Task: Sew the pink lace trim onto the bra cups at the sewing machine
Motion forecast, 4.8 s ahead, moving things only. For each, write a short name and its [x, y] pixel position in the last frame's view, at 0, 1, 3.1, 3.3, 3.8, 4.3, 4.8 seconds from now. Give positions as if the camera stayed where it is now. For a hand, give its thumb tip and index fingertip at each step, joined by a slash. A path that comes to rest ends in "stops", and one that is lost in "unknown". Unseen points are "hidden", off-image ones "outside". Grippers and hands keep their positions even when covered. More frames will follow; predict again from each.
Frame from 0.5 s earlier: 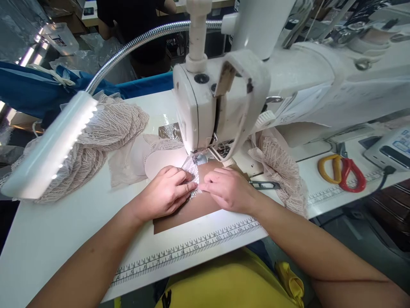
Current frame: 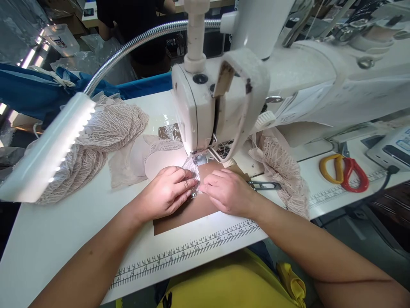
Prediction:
pink lace bra cup: [172, 167] [170, 160] [188, 169] [177, 165] [173, 167] [184, 177] [179, 178]
left hand: [190, 191]/[200, 182] [190, 181]/[197, 171] [183, 179]/[184, 170] [186, 180]/[183, 168] [186, 188]/[184, 172] [190, 197]/[190, 184] [196, 201]/[200, 178]
right hand: [208, 190]/[203, 191] [211, 184]/[202, 185] [211, 171]/[209, 166] [206, 177]/[198, 175] [209, 174]/[198, 170] [210, 177]/[200, 176] [209, 176]/[201, 176]

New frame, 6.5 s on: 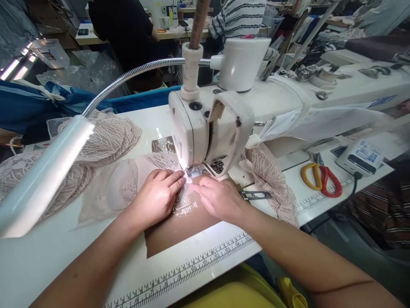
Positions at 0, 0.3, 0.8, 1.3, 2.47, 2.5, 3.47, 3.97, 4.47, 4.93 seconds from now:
pink lace bra cup: [165, 168] [159, 159] [150, 166] [144, 177] [180, 258] [180, 258] [193, 258] [197, 261] [197, 267] [197, 271]
small black thread snips: [256, 195] [256, 195] [239, 194] [238, 186] [195, 208] [195, 208] [198, 200] [198, 201] [196, 207] [195, 215]
left hand: [175, 189]/[189, 180] [174, 183]/[183, 172] [164, 181]/[171, 176] [164, 195]/[172, 196] unknown
right hand: [203, 191]/[192, 188] [202, 190]/[190, 185] [244, 198]/[232, 191] [251, 195]/[235, 189] [191, 219]/[182, 211] [190, 219]/[182, 211] [190, 211]/[187, 211] [188, 214]/[194, 218] [194, 220]/[190, 215] [193, 229]/[184, 225]

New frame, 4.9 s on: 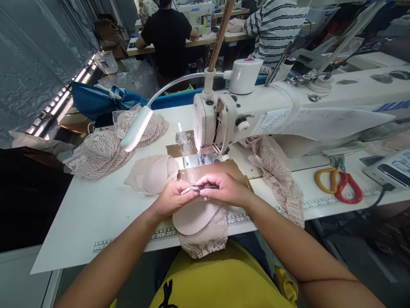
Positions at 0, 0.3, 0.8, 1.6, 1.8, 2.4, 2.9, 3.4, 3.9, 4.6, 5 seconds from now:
pink lace bra cup: [200, 221] [200, 221] [198, 222] [214, 222] [215, 221] [214, 223] [216, 222] [216, 221] [218, 222] [223, 219] [222, 222]
pink lace bra cup: [152, 174] [152, 174] [157, 174] [163, 207] [162, 205] [168, 205] [169, 204] [172, 205] [174, 206] [190, 183] [189, 179]
small black thread snips: [204, 187] [201, 187] [192, 214] [193, 173] [194, 183] [195, 176] [195, 173] [193, 178] [197, 179] [214, 176] [209, 181]
left hand: [199, 194]/[200, 199] [200, 192]/[198, 199] [169, 168]/[167, 156] [171, 184]/[172, 181] [163, 188]/[167, 183] [183, 185]/[185, 180] [184, 179]/[184, 182] [187, 181]/[188, 183] [188, 180]/[189, 185] [199, 178]/[198, 169] [194, 180]/[201, 169]
right hand: [200, 193]/[194, 191] [198, 190]/[195, 190] [202, 206]/[195, 207] [186, 178]/[193, 182] [188, 189]/[197, 192] [186, 180]/[184, 182] [194, 175]/[187, 170] [190, 181]/[187, 179] [193, 181]/[198, 179] [212, 177]/[211, 177] [213, 180]/[206, 174]

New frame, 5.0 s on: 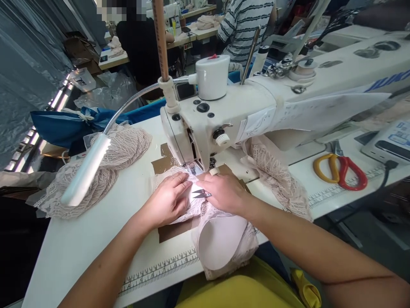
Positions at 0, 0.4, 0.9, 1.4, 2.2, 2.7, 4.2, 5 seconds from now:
pink lace bra cup: [224, 242] [224, 243] [223, 242] [223, 242] [222, 241] [221, 240] [145, 240] hidden
pink lace bra cup: [179, 198] [181, 197] [181, 196] [179, 195] [174, 187] [173, 183] [125, 245] hidden
small black thread snips: [202, 194] [202, 196] [201, 193] [201, 193] [201, 196] [200, 194] [143, 204] [222, 186]
left hand: [185, 198]/[192, 183] [193, 196]/[193, 179] [190, 194]/[193, 176] [185, 192]/[191, 176] [186, 189]/[197, 182] [187, 186]/[195, 180] [123, 225]/[122, 225] [91, 210]/[84, 191]
right hand: [207, 193]/[198, 187] [206, 193]/[207, 195] [207, 192]/[202, 189] [204, 193]/[199, 188] [203, 195]/[199, 189] [205, 193]/[197, 186] [137, 211]/[145, 219] [222, 187]/[215, 187]

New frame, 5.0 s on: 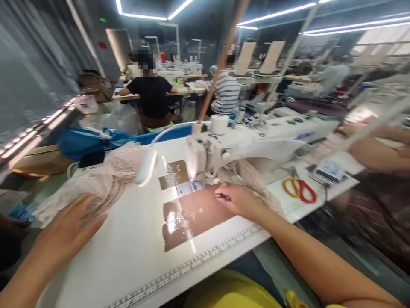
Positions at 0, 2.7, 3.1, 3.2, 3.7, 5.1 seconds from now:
small black thread snips: [223, 197] hidden hidden hidden hidden [251, 198]
pink lace bra cup: hidden hidden [187, 280] [188, 283] [192, 285] [189, 291]
pink lace bra cup: hidden hidden [158, 227] [165, 226] [178, 227] [179, 227]
right hand: [223, 198]/[217, 198] [242, 188]/[231, 185] [242, 209]/[225, 209] [230, 222]/[214, 223] [199, 249]/[189, 250] [210, 268]/[208, 266]

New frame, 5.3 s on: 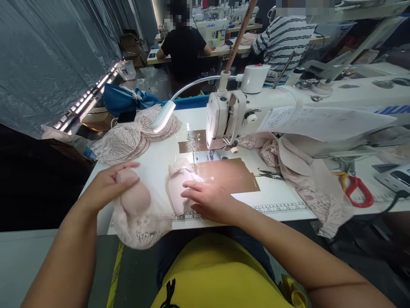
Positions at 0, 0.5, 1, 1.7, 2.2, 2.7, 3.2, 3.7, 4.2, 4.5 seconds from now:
pink lace bra cup: [141, 212] [136, 188] stops
pink lace bra cup: [182, 187] [185, 210] [208, 194] [212, 222] [212, 220] [203, 212] [206, 216] [206, 217] [206, 213] [202, 213]
left hand: [139, 181]/[137, 171] [185, 212]/[184, 204] [179, 194]/[183, 190] [191, 208]/[200, 196] [198, 214]/[205, 216] [186, 192]/[187, 202] [198, 210]/[201, 216] [197, 213]/[200, 217] [196, 207]/[200, 210] [195, 205]/[197, 210]
right hand: [196, 202]/[188, 200] [185, 202]/[190, 205] [235, 187]/[241, 193] [213, 211]/[207, 187] [216, 208]/[210, 201] [230, 227]/[223, 212] [210, 215]/[207, 199] [213, 227]/[221, 219] [216, 225]/[215, 214] [214, 214]/[209, 220]

